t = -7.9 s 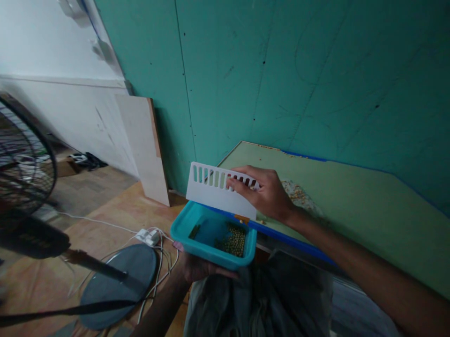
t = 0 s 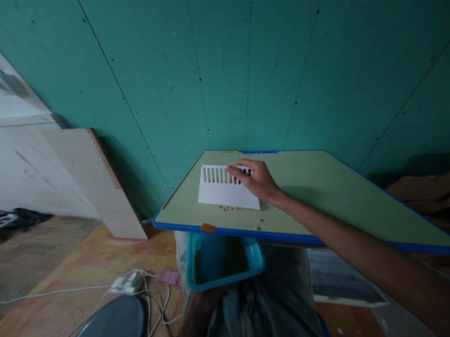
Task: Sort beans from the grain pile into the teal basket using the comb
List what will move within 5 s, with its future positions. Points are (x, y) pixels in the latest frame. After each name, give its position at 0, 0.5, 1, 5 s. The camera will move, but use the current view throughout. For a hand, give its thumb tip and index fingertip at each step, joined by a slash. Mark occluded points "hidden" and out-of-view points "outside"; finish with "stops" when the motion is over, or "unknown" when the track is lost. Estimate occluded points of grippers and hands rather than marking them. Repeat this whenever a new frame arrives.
white slotted plastic comb: (229, 187) (227, 189) (225, 191) (247, 182)
teal plastic basket: hidden (224, 259) (224, 259) (234, 255)
right hand: (229, 168)/(229, 175) (228, 170)/(227, 176) (226, 172)/(225, 179) (253, 164)/(252, 170)

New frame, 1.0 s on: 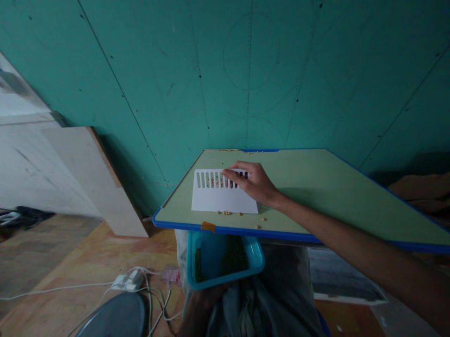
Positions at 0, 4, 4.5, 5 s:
white slotted plastic comb: (224, 191) (247, 182) (246, 183) (244, 187)
teal plastic basket: (224, 257) (234, 254) stops
left hand: (198, 255)/(220, 245) (214, 248)/(232, 240) (230, 261)/(236, 243) (233, 263)/(234, 241)
right hand: (225, 172)/(224, 178) (253, 163)/(252, 169) (251, 165)/(251, 169) (248, 170)/(248, 174)

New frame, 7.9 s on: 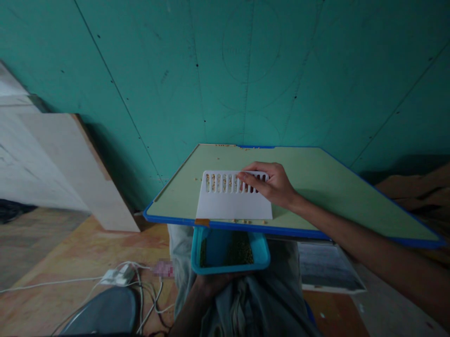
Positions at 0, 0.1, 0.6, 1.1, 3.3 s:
left hand: (213, 245)/(228, 238) (210, 243)/(230, 238) (214, 243)/(235, 238) (220, 245)/(240, 242) unknown

